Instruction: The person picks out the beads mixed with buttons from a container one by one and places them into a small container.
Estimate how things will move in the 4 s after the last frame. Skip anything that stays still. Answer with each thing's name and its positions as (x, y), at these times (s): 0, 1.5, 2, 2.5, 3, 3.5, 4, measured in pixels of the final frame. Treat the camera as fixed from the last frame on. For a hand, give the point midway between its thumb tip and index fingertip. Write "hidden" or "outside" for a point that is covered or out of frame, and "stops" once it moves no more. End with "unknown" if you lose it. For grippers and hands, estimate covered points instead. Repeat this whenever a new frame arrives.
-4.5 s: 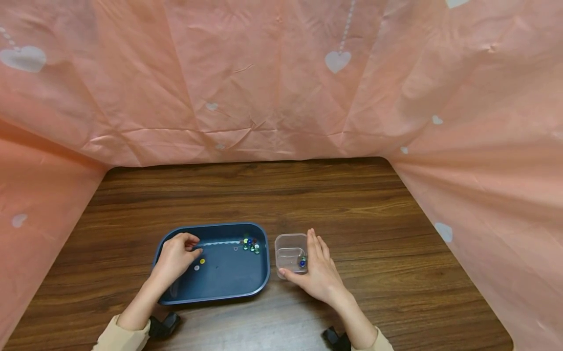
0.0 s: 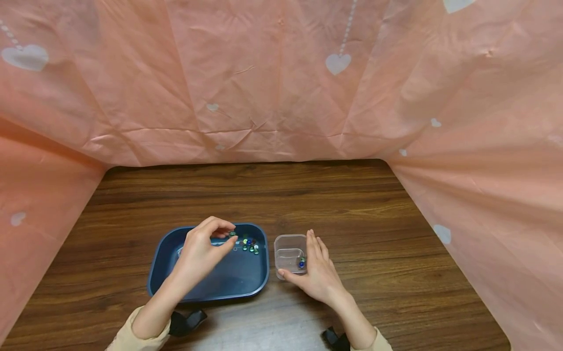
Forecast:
green glass bead: hidden (258, 231) (271, 232) (284, 231) (291, 231) (294, 231) (296, 228)

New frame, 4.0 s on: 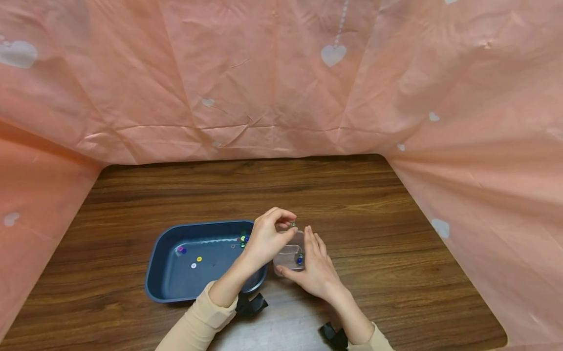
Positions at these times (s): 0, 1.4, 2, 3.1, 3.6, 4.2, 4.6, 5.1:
green glass bead: (293, 224) (294, 265) (294, 265) hidden hidden hidden hidden hidden
left hand: (301, 224) (285, 220) (274, 219) (253, 219) (246, 219) (242, 220) (244, 227) (248, 236)

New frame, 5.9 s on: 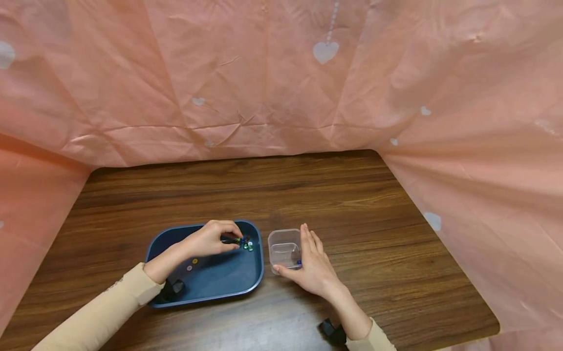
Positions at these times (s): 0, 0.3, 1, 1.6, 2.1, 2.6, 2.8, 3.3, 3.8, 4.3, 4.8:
green glass bead with pale swirl: hidden hidden hidden (238, 243) (239, 241) (245, 230) (250, 226) (258, 227) (269, 229) (280, 231) (283, 234)
left hand: (246, 244) (247, 246) (247, 248) (247, 248) (247, 243) (252, 231) (257, 228) (266, 228) (276, 230) (287, 234) (291, 236)

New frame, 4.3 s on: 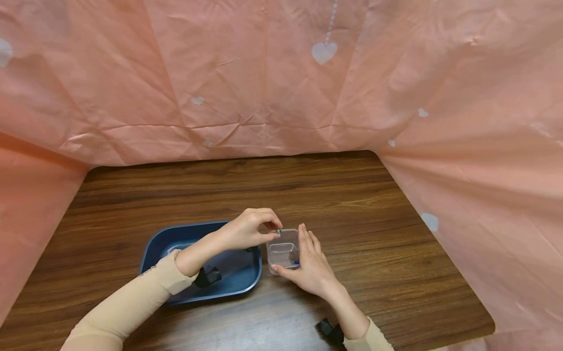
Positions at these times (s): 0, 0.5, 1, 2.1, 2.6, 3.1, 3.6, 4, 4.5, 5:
green glass bead with pale swirl: (278, 231) (281, 234) (284, 234) (280, 244) stops
left hand: (285, 233) (289, 236) (291, 236) (287, 233) (282, 233) (272, 231) (258, 229) (251, 231) (245, 235) (243, 238)

